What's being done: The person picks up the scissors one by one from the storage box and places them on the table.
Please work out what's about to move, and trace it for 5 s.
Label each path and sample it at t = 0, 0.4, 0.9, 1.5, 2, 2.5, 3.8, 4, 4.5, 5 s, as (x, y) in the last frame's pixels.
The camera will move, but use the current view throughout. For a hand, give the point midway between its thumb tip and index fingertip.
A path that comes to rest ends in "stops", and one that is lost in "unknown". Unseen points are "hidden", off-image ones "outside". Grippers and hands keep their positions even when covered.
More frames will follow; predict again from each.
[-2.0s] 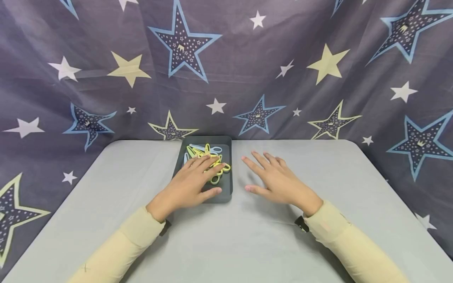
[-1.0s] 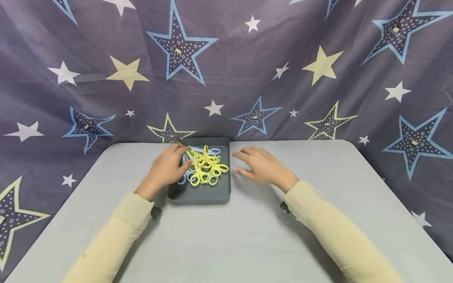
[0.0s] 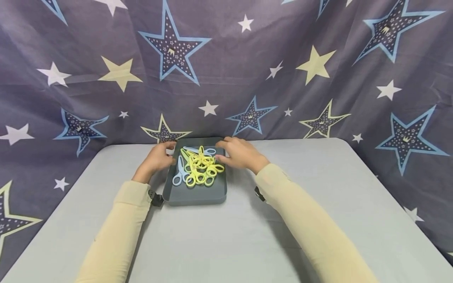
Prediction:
right hand: (209, 153) (201, 154) (195, 154) (192, 153) (193, 160) (193, 160) (195, 168) (193, 167) (192, 163) (199, 158)

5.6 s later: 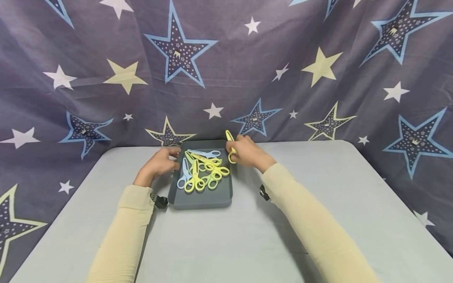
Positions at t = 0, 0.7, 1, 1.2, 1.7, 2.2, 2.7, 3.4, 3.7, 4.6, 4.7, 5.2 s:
yellow plastic scissors: (233, 146) (245, 153) stops
right hand: (226, 155) (238, 157) (237, 158) (236, 159) (236, 160) (233, 153) (220, 149) (206, 151) (202, 154) (199, 163) stops

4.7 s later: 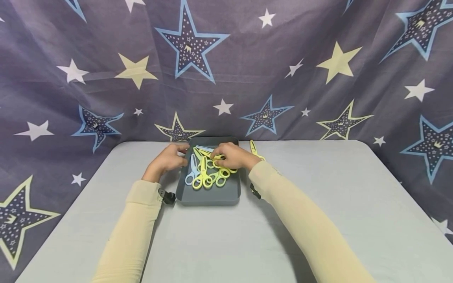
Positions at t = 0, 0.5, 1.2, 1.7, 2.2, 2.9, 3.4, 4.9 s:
yellow plastic scissors: (213, 157) (214, 158) (214, 159) (214, 158) (216, 154) (222, 148) (238, 146) (272, 152)
right hand: (208, 160) (209, 163) (210, 165) (210, 165) (209, 161) (217, 157) (231, 155) (262, 154)

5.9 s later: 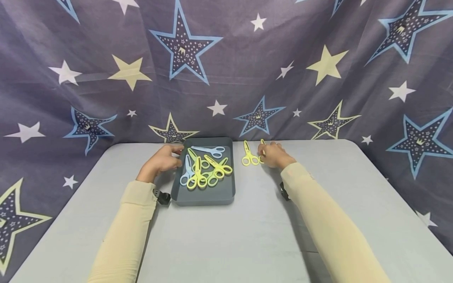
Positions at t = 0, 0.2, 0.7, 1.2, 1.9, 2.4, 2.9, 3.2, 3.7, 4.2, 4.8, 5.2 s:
right hand: (254, 156) (254, 156) (253, 152) (243, 147) (221, 149) (212, 155) (208, 165) (209, 171) (208, 173) (206, 177) stops

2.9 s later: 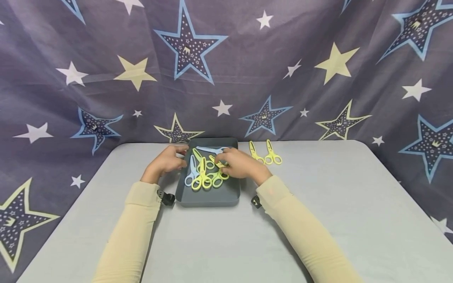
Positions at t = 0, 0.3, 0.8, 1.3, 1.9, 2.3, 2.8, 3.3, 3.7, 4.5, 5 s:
yellow plastic scissors: (221, 165) (221, 166) (221, 167) (219, 169) (218, 171) (216, 172) (216, 173) (215, 173) (215, 171) (219, 161) (225, 153)
right hand: (213, 166) (213, 172) (212, 174) (211, 178) (212, 179) (211, 181) (211, 181) (211, 181) (211, 180) (214, 171) (221, 162)

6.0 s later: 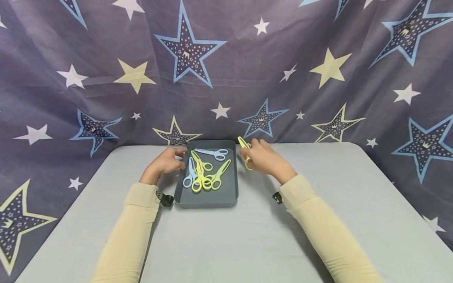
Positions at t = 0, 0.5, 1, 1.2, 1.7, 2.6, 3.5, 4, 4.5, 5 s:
yellow plastic scissors: (248, 153) (265, 151) (276, 151) (281, 151) (283, 153) (283, 155) (283, 157) stops
right hand: (242, 161) (258, 160) (270, 158) (272, 158) (274, 158) (276, 160) (275, 163) (269, 155) (253, 154) (238, 158)

